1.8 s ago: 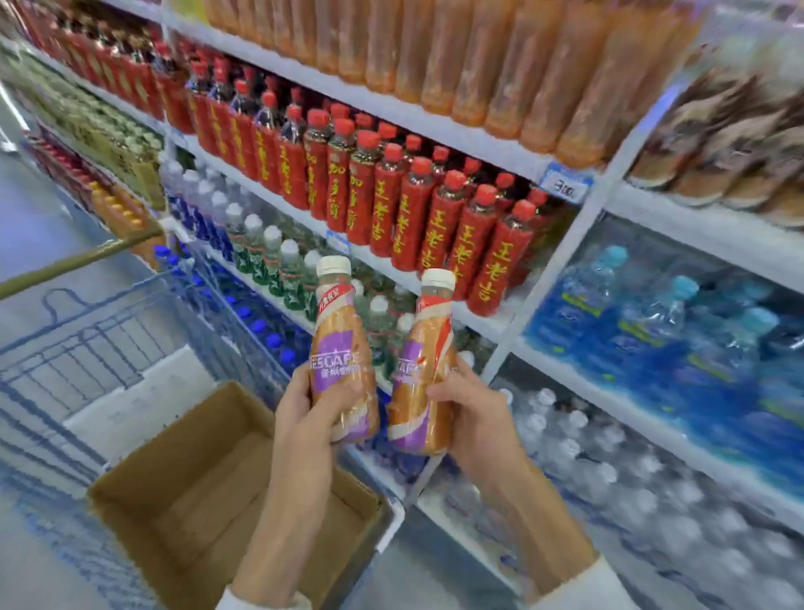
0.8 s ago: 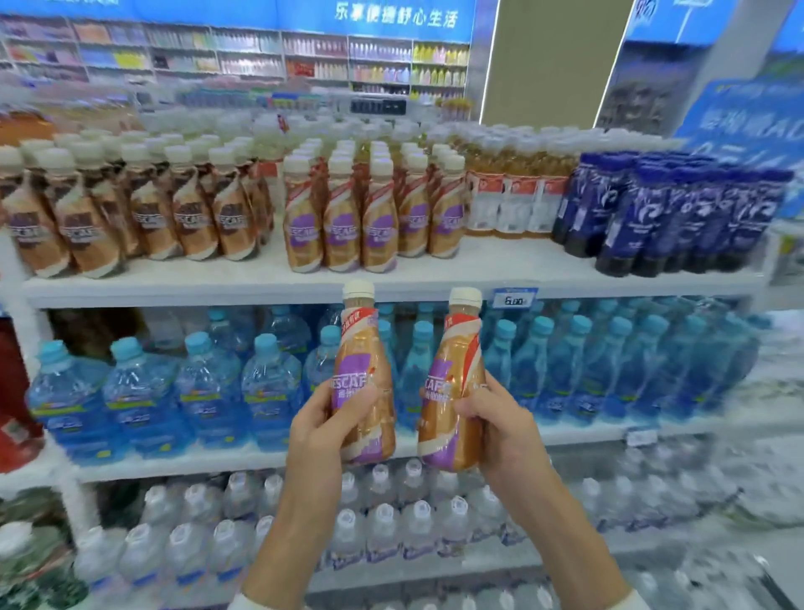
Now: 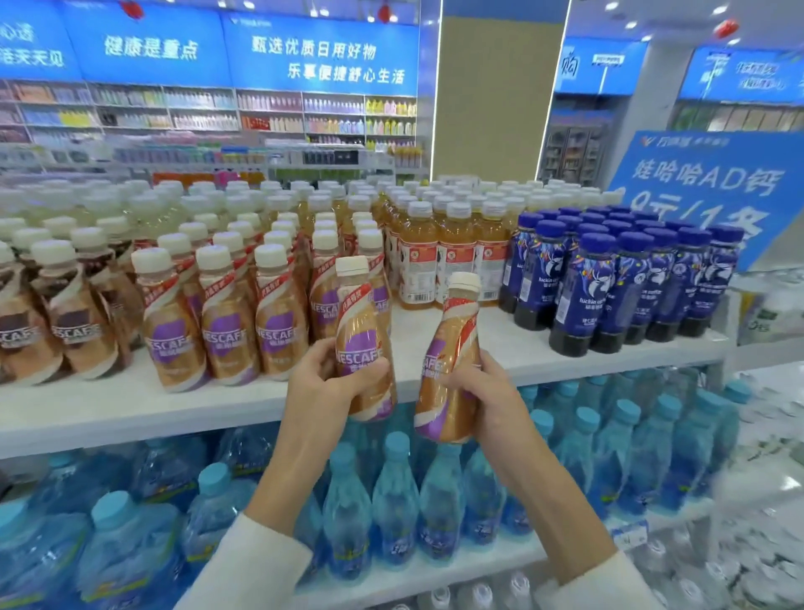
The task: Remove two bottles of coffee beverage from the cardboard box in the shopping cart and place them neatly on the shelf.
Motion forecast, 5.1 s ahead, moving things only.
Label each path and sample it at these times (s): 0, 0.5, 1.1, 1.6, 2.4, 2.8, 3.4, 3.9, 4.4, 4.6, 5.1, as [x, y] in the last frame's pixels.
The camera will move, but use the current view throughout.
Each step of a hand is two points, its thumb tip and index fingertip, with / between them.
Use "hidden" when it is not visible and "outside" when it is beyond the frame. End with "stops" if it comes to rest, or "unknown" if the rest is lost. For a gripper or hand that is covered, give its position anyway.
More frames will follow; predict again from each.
Nescafe coffee bottle with purple label: [363, 342] [359, 326] [362, 321] [363, 318] [327, 319] [328, 314] [328, 311] [342, 314] stops
Nescafe coffee bottle with purple label: [451, 361] [434, 307] [423, 303] [415, 307] [379, 308] [374, 305] [377, 303] [369, 308] [361, 304] [366, 304] [368, 304]
left hand: [385, 364]/[367, 344] [394, 345]/[360, 313] [388, 358]/[356, 322] [396, 353]/[357, 317] [353, 352]/[309, 329] [349, 348]/[306, 326] [350, 354]/[312, 329] [232, 361]/[198, 348] [228, 336]/[184, 274] [233, 340]/[193, 287] [233, 336]/[193, 284]
right hand: [440, 381]/[434, 359] [416, 333]/[420, 297] [407, 348]/[427, 306] [407, 357]/[418, 313] [373, 352]/[386, 312] [369, 347]/[390, 307] [368, 345]/[390, 311] [350, 352]/[383, 314] [329, 327]/[364, 274] stops

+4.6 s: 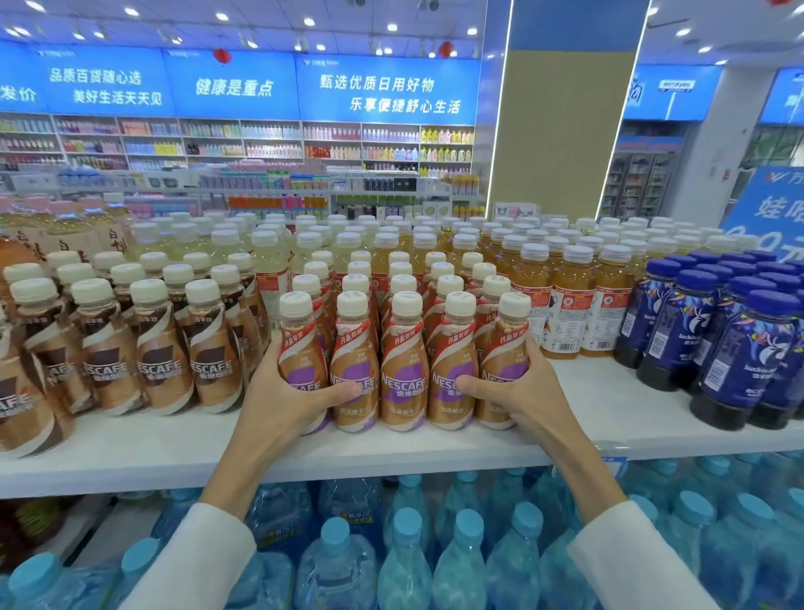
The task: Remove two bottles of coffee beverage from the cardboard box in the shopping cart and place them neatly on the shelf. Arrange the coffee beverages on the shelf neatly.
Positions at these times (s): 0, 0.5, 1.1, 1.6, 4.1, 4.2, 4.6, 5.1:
Nescafe coffee bottle with purple label: [504, 362] [505, 362] [507, 362] [506, 362] [385, 360] stops
left hand: [362, 390]/[321, 331] [363, 387]/[320, 328] [319, 426]/[289, 375] [317, 422]/[289, 375] [10, 431]/outside [7, 429]/outside outside outside
right hand: [457, 384]/[492, 325] [459, 378]/[492, 323] [492, 413]/[516, 369] [493, 412]/[520, 370] unknown

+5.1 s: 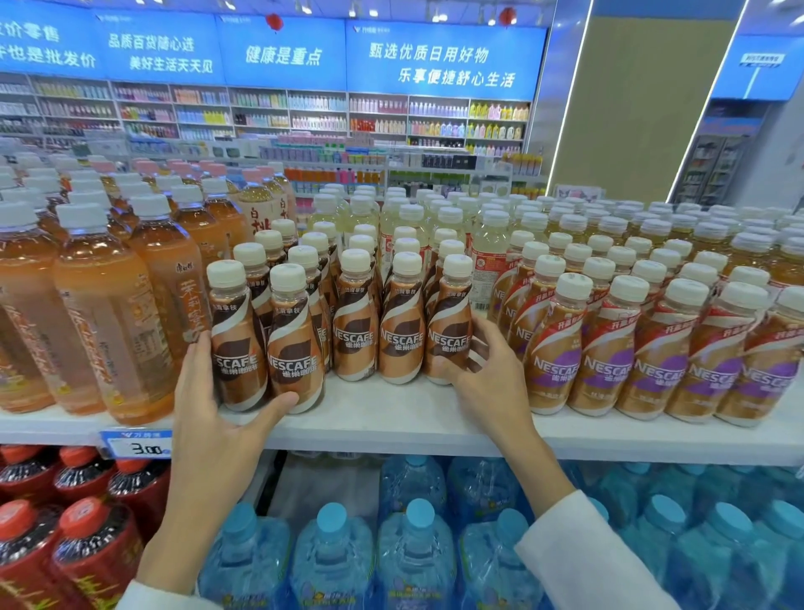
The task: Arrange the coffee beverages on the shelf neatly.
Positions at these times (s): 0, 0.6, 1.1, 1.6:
left hand: [294, 396]/[215, 326] [272, 382]/[208, 325] [253, 373]/[209, 320] [250, 373]/[204, 321]
right hand: [433, 361]/[463, 312] [390, 330]/[429, 296] [272, 385]/[318, 325] [274, 382]/[319, 327]

